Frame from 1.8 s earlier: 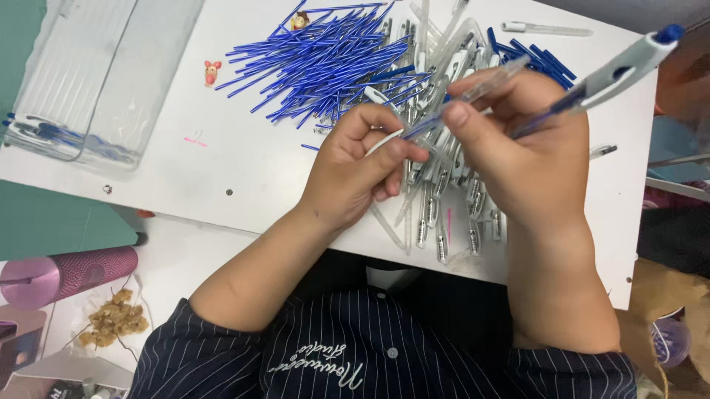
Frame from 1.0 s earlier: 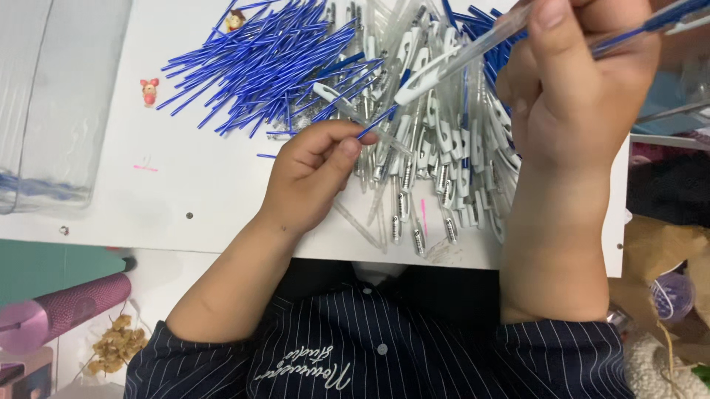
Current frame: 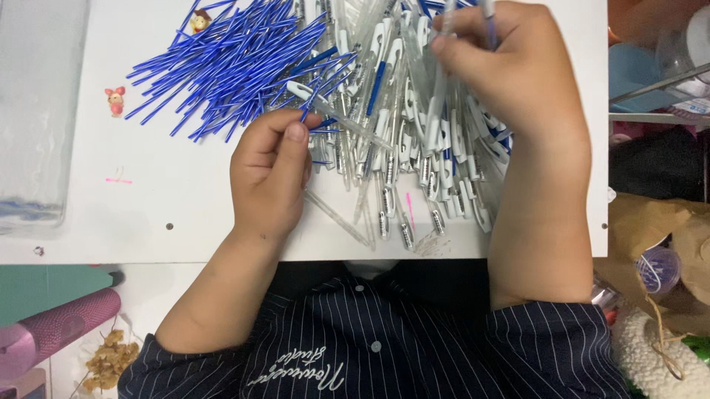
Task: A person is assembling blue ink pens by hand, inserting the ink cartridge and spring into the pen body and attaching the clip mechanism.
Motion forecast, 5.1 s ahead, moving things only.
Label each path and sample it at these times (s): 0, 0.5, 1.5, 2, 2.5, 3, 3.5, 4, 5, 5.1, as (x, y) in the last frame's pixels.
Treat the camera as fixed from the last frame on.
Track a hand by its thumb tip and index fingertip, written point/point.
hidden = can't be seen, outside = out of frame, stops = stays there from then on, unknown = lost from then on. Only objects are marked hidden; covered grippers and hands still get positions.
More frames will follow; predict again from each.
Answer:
assembled blue pen with white clip: (488, 20) (384, 51) (336, 97) (480, 98) (558, 123) (585, 152) (646, 151) (622, 78) (554, 105) (523, 139)
thin blue ink refill: (311, 102) (329, 120) hidden hidden hidden hidden hidden hidden hidden hidden
clear pen barrel with labelled clip: (537, 114) (537, 114) (537, 114) (520, 126) (505, 137) (513, 138) hidden hidden hidden (533, 85)
clear pen body with white clip: hidden hidden hidden hidden hidden hidden (224, 61) (438, 112) (375, 117) (380, 117)
dark blue pen plunger: hidden hidden hidden hidden hidden hidden hidden (517, 77) (390, 40) (392, 41)
thin blue ink refill: hidden hidden hidden hidden hidden hidden (213, 55) (421, 122) (369, 158) (375, 161)
left hand: (296, 129)/(304, 119) (317, 137)/(330, 127) unknown
right hand: (441, 46)/(443, 51) (343, 117)/(343, 98) (372, 111)/(356, 77) (466, 102)/(460, 82) (533, 111)/(526, 103) (545, 121)/(547, 113) (521, 111)/(495, 75) (483, 80)/(484, 70) (579, 87)/(432, 86) (456, 110)/(426, 100)

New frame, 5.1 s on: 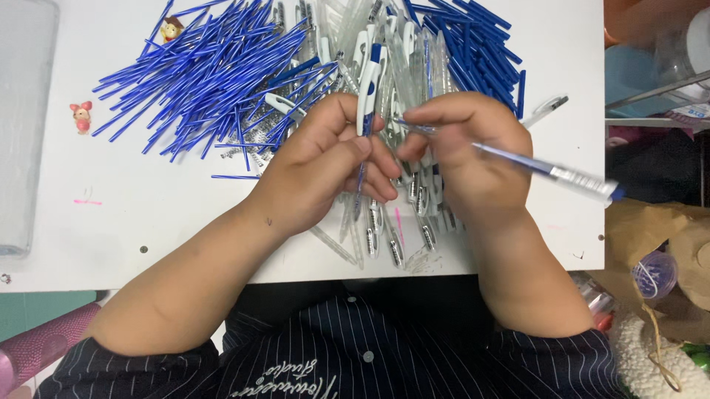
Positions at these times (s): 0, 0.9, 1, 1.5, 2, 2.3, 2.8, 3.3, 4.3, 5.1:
assembled blue pen with white clip: (516, 161) (477, 188) (476, 190) (477, 195) (481, 194) (488, 192) (516, 155) (515, 141) (504, 162) (527, 148)
clear pen body with white clip: (365, 133) (370, 138) (370, 138) (371, 143) (373, 143) (374, 141) (375, 143) (376, 147) (388, 162) (389, 169)
dark blue pen plunger: (376, 53) (372, 66) (371, 69) (373, 74) (373, 74) (376, 69) (391, 68) (402, 76) (436, 104) (447, 110)
left hand: (364, 150)/(374, 132) (376, 152)/(385, 122) (376, 153)/(382, 128) (378, 155)/(385, 125) (378, 157)/(383, 125) (379, 158)/(382, 128) (376, 158)/(385, 138) (376, 162)/(392, 144) (378, 181)/(409, 162) (384, 166)/(426, 129)
right hand: (444, 130)/(413, 116) (389, 156)/(390, 136) (388, 157)/(390, 137) (391, 159)/(390, 140) (394, 153)/(393, 142) (396, 153)/(397, 138) (445, 122)/(436, 104) (453, 113)/(440, 97) (438, 110)/(424, 94) (471, 91)/(453, 87)

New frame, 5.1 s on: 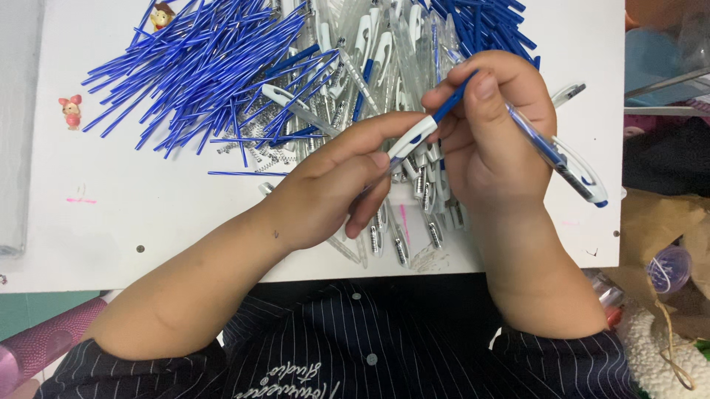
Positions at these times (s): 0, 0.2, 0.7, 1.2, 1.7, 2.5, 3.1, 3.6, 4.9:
assembled blue pen with white clip: (540, 142) (528, 143) (523, 149) (482, 172) (484, 173) (538, 153) (532, 101) (510, 133) (638, 139)
clear pen body with white clip: (390, 164) (382, 169) (353, 163) (351, 159) (354, 156) (387, 165) (368, 139) (341, 129) (505, 66)
dark blue pen plunger: (453, 100) (445, 101) (411, 64) (401, 60) (405, 64) (440, 93) hidden hidden hidden
thin blue ink refill: hidden hidden (343, 181) (342, 179) (343, 184) hidden hidden (349, 140) (388, 89)
left hand: (384, 161)/(430, 121) (375, 173)/(428, 112) (360, 149)/(399, 72) (353, 146)/(390, 66) (358, 150)/(395, 69) (383, 168)/(420, 95) (363, 151)/(388, 86) (319, 81)/(311, 74) (363, 114)/(378, 114)
right hand: (480, 79)/(460, 75) (470, 85)/(447, 78) (496, 114)/(444, 86) (400, 139)/(399, 111) (401, 138)/(398, 115) (449, 87)/(462, 63) (490, 42)/(503, 27) (428, 82)/(447, 34) (542, 43)/(544, 43)

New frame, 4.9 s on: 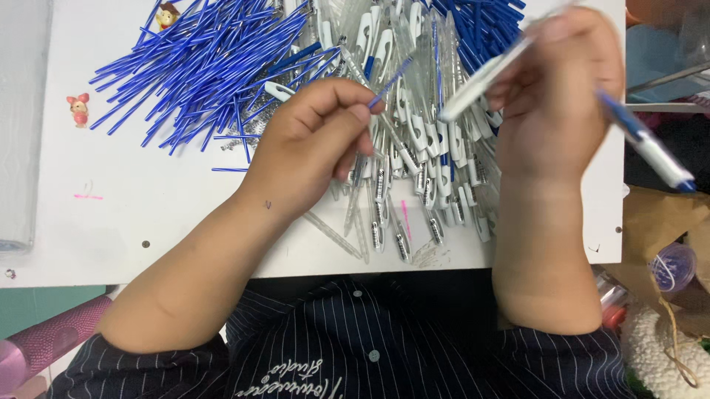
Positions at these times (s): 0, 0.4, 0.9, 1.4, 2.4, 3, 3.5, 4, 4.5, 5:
assembled blue pen with white clip: (637, 133) (497, 120) (531, 145) (485, 180) (457, 174) (443, 167) (445, 171) (483, 168) (569, 158) (532, 157)
clear pen body with white clip: (505, 62) (410, 95) hidden hidden hidden hidden hidden hidden hidden hidden
thin blue ink refill: (388, 85) (375, 80) (404, 108) (330, 95) hidden hidden hidden hidden hidden hidden
clear pen with blue refill and white clip: hidden hidden hidden hidden hidden hidden hidden hidden (511, 80) (397, 59)
left hand: (364, 110)/(379, 110) (351, 105)/(366, 101) (370, 127)/(387, 131) (365, 109)/(368, 107) (144, 24)/(110, 28) unknown
right hand: (541, 39)/(543, 39) (437, 74)/(433, 88) (448, 73)/(444, 80) (392, 125)/(394, 101) (408, 92)/(406, 99) (404, 90)/(404, 101) (394, 100)/(397, 105) (434, 86)/(430, 89) (508, 79)/(488, 71) (499, 102)/(449, 51)

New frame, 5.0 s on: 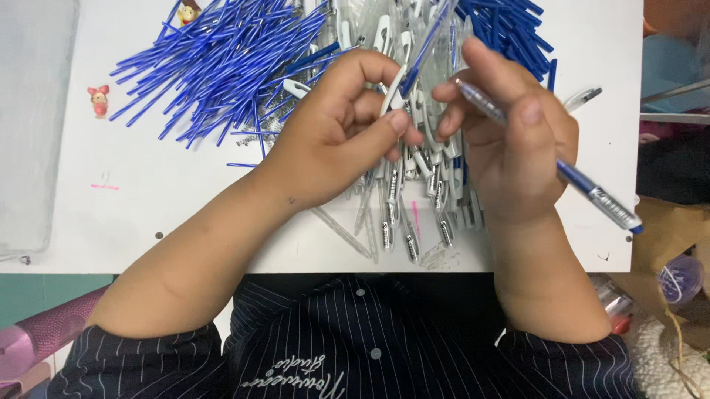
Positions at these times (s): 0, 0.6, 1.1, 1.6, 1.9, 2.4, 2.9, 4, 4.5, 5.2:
assembled blue pen with white clip: (551, 158) (493, 174) (495, 176) (536, 172) (557, 166) (589, 147) (561, 153) (509, 182) (634, 146) (565, 150)
clear pen with blue refill and white clip: (419, 58) (427, 58) (426, 57) (441, 68) (516, 75) (508, 82) (469, 102) (327, 50) (457, 127) (366, 168)
dark blue pen plunger: hidden hidden hidden (380, 140) (393, 143) (398, 170) (404, 197) (428, 111) (556, 88) (416, 86)
left hand: (403, 120)/(401, 92) (403, 127)/(392, 98) (404, 133)/(388, 105) (414, 138)/(402, 103) (427, 155)/(433, 118) (424, 156)/(430, 117) (424, 156)/(444, 140) (372, 94)/(354, 55) (182, 23)/(358, 34) (398, 106)/(408, 115)
right hand: (521, 102)/(471, 51) (419, 130)/(428, 107) (416, 132)/(424, 111) (461, 115)/(450, 99) (502, 77)/(487, 61) (528, 64)/(506, 63) (497, 92)/(458, 60) (412, 116)/(417, 99) (581, 88)/(548, 82) (479, 93)/(457, 79)

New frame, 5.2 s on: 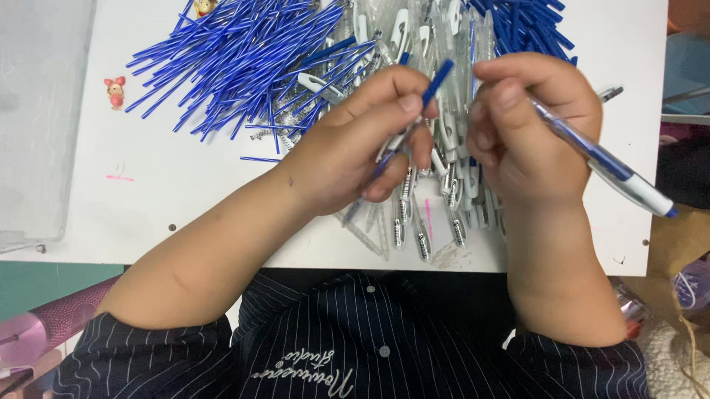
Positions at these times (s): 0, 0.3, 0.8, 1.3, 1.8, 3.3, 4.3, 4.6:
assembled blue pen with white clip: (590, 150) (557, 180) (510, 208) (492, 199) (496, 194) (498, 196) (643, 115) (566, 126)
clear pen with blue refill and white clip: (383, 164) (374, 158) (369, 148) (381, 152) (385, 152) (382, 140) (400, 132) (420, 92)
dark blue pen plunger: (437, 82) (417, 65) (403, 56) (417, 69) (424, 80) (420, 59) (533, 35) (495, 54)
left hand: (418, 102)/(427, 111) (401, 89)/(411, 96) (387, 79)/(406, 87) (401, 91)/(419, 96) (406, 99)/(427, 106) (397, 86)/(426, 87) (377, 53)/(396, 43) (342, 56)/(348, 39)
right hand: (502, 90)/(479, 76) (490, 133)/(440, 116) (426, 167)/(445, 136) (414, 161)/(427, 146) (410, 156)/(421, 141) (433, 150)/(438, 135) (595, 27)/(593, 24) (513, 57)/(512, 44)

